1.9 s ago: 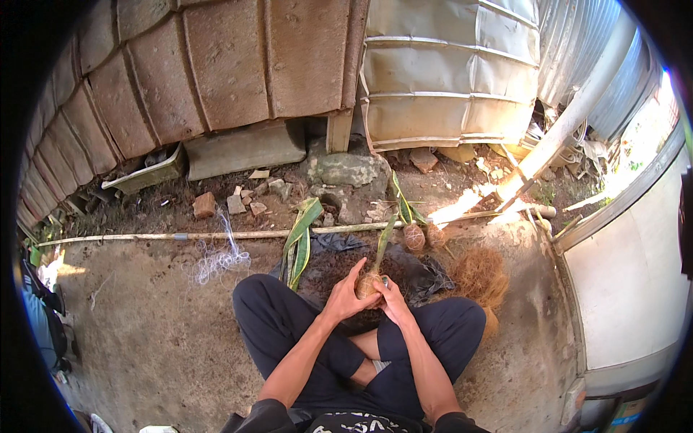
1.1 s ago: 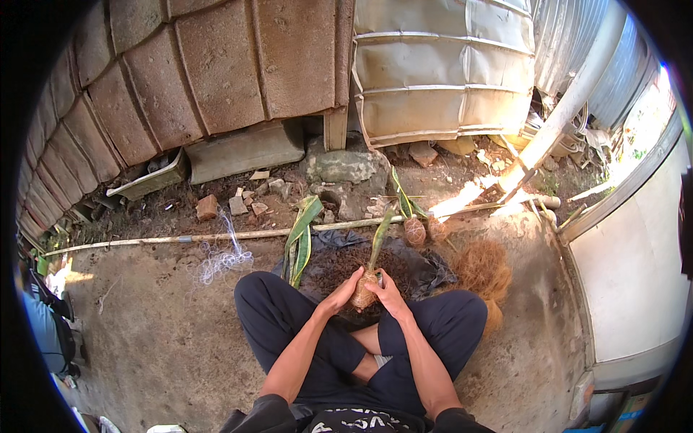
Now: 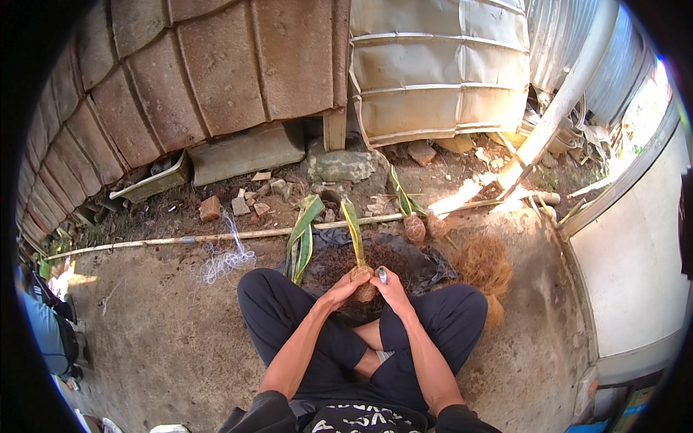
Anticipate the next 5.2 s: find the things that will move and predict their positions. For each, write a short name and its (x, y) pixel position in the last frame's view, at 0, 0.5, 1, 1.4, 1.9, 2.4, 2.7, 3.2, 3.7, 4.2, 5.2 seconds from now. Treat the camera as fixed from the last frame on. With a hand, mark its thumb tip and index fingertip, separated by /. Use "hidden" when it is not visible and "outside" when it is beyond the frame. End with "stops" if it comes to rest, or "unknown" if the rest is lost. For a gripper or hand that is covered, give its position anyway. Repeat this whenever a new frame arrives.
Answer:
snake plant in a coconut-fiber ball: (364, 284) (336, 271) (311, 278) stops
small spool of white thread: (382, 275) (388, 269) (380, 276) (378, 285) (396, 279) (420, 264) (418, 266) (413, 271) (407, 275) stops
left hand: (369, 271)/(370, 270) (348, 265)/(329, 271) (324, 271)/(307, 269) (371, 270)/(371, 273) (360, 260)/(355, 266) (359, 264)/(354, 267) (363, 271)/(361, 270) (358, 257)/(357, 259) (367, 272)/(365, 272) (370, 282)/(354, 293) (313, 222)/(338, 215)
right hand: (370, 276)/(374, 280) (378, 265)/(383, 273) (369, 270)/(370, 279) (374, 268)/(372, 277) (393, 260)/(393, 269) (412, 263)/(421, 263) (391, 265)/(399, 256) (376, 258)/(373, 271) (371, 279)/(350, 289) (406, 222)/(400, 232) (352, 259)/(350, 265)

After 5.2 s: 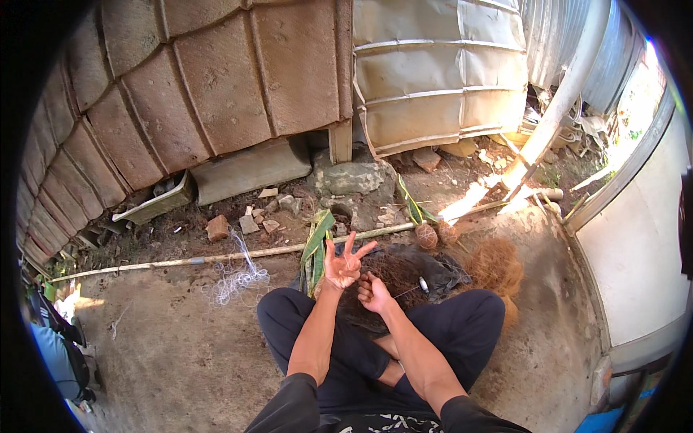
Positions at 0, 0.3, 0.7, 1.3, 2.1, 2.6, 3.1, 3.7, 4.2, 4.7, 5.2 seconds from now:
left hand: (327, 238)/(352, 229) (325, 238)/(348, 239) (353, 239)/(369, 239) (398, 280)/(395, 279) (397, 280)/(392, 279) (389, 282)/(387, 278) (388, 297)/(386, 293) (392, 294)/(386, 291) (389, 311)/(387, 307) (375, 309)/(373, 307) (389, 297)/(392, 291)
right hand: (367, 272)/(366, 278) (346, 283)/(346, 289) (378, 287)/(389, 293) (388, 289)/(395, 308) (442, 236)/(433, 235) (391, 265)/(395, 276) (396, 295)/(402, 295) (407, 293)/(409, 291) (424, 309)/(422, 305) (435, 310)/(434, 308) (426, 284)/(424, 269)

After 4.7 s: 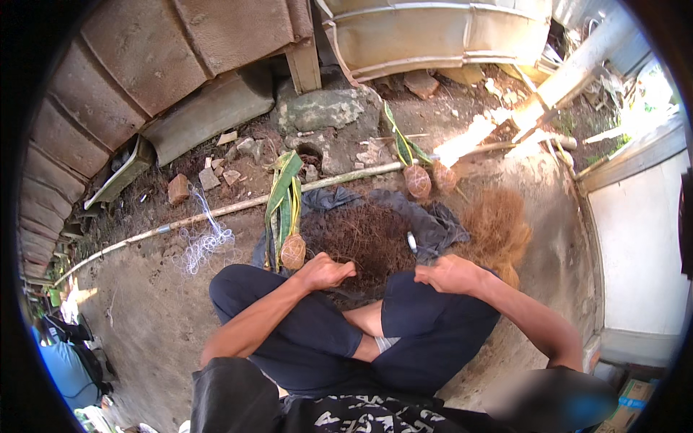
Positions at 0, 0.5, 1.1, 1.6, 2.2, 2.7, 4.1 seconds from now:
snake plant in a coconut-fiber ball: (292, 252) (292, 252) (292, 252) (292, 252) (291, 248) (299, 250) (322, 233)
left hand: (350, 274)/(348, 272) (366, 262)/(370, 254) (367, 245)/(375, 232) (345, 225)/(353, 216) (304, 247)/(288, 238) (310, 248)/(288, 228) (321, 221)/(321, 214)
right hand: (420, 283)/(419, 279) (413, 245)/(412, 223) (433, 224)/(438, 221) (341, 248)/(340, 248) (356, 233)/(347, 237) (355, 240)/(349, 245) (395, 230)/(387, 237)

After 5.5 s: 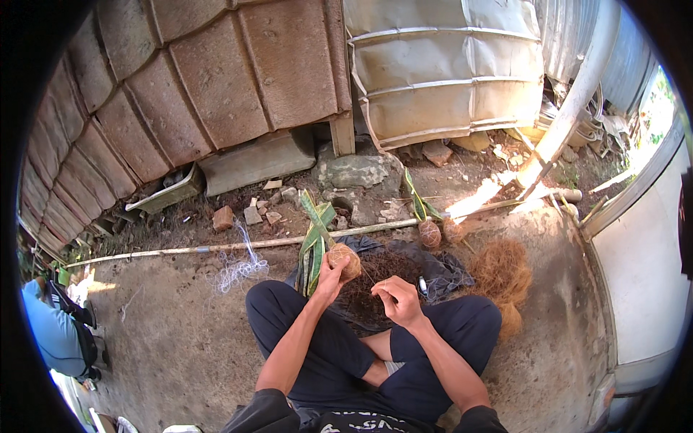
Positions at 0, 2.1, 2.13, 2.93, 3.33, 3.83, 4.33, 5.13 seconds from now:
snake plant in a coconut-fiber ball: (344, 262) (359, 282) (359, 282) (366, 286) (368, 290) (373, 295) (375, 293) (367, 273)
left hand: (347, 257)/(340, 250) (368, 278)/(366, 268) (369, 278)/(366, 269) (374, 288)/(373, 273) (367, 273)/(378, 273) (377, 289)/(376, 279) (379, 297)/(379, 279) (368, 270)/(366, 263)
right hand: (378, 289)/(377, 291) (385, 279)/(380, 285) (385, 278)/(380, 284) (386, 273)/(383, 277) (385, 271)/(383, 277) (385, 273)/(384, 276) (385, 273)/(386, 273) (375, 283)/(376, 279)

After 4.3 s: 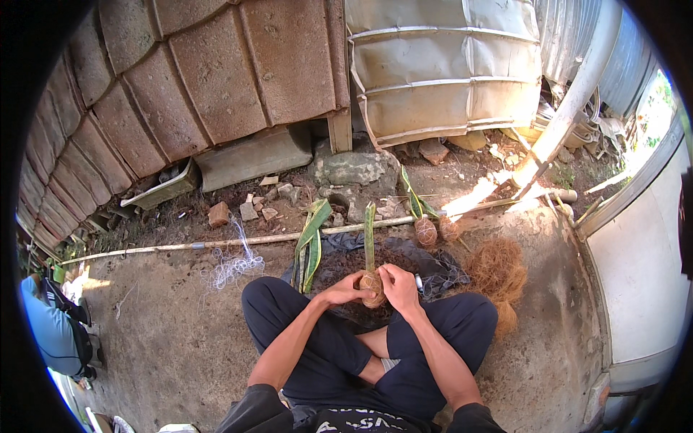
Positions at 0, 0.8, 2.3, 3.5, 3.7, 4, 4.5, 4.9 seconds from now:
snake plant in a coconut-fiber ball: (371, 290) (364, 269) (353, 256) (359, 262) (356, 260) (353, 259) (361, 266) (364, 268)
left hand: (375, 294)/(375, 276) (364, 267)/(362, 260) (350, 254)/(349, 246) (353, 258)/(356, 250) (350, 257)/(354, 250) (351, 256)/(349, 249) (369, 271)/(355, 253) (368, 273)/(356, 254)
right hand: (382, 270)/(382, 269) (372, 280)/(373, 276) (380, 271)/(380, 271) (376, 276)/(376, 276) (381, 273)/(380, 272) (383, 272)/(380, 267) (377, 273)/(373, 268) (371, 276)/(372, 270)

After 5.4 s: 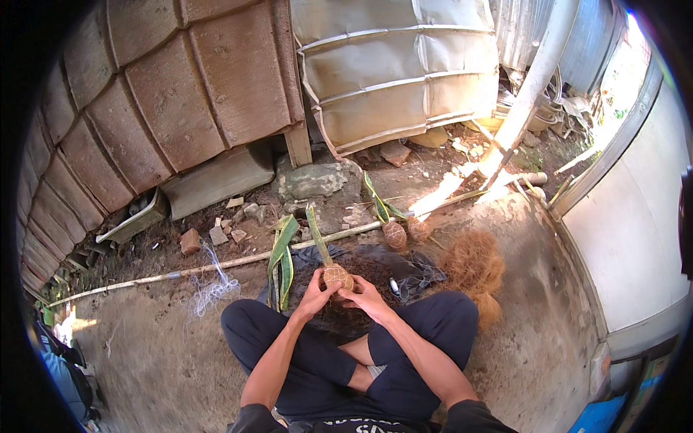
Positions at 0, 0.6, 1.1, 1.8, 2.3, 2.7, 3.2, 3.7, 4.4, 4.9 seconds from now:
snake plant in a coconut-fiber ball: (338, 281) (342, 275) (340, 282) (346, 284) (365, 239) (377, 227) (378, 236) stops
left hand: (340, 281)/(332, 269) (349, 273)/(356, 281) (353, 279)/(360, 283) (354, 281)/(361, 286) (349, 236)/(357, 235) (373, 231)/(370, 224) (373, 240)/(369, 234) (375, 243)/(368, 237) (375, 244)/(371, 237) (352, 237)/(354, 233)
right hand: (341, 290)/(343, 277) (359, 279)/(346, 275) (355, 284)/(343, 279) (359, 286)/(344, 277) (366, 241)/(371, 239) (376, 233)/(384, 227) (376, 242)/(389, 234) (379, 246)/(392, 236) (382, 247)/(386, 238) (380, 247)/(379, 244)

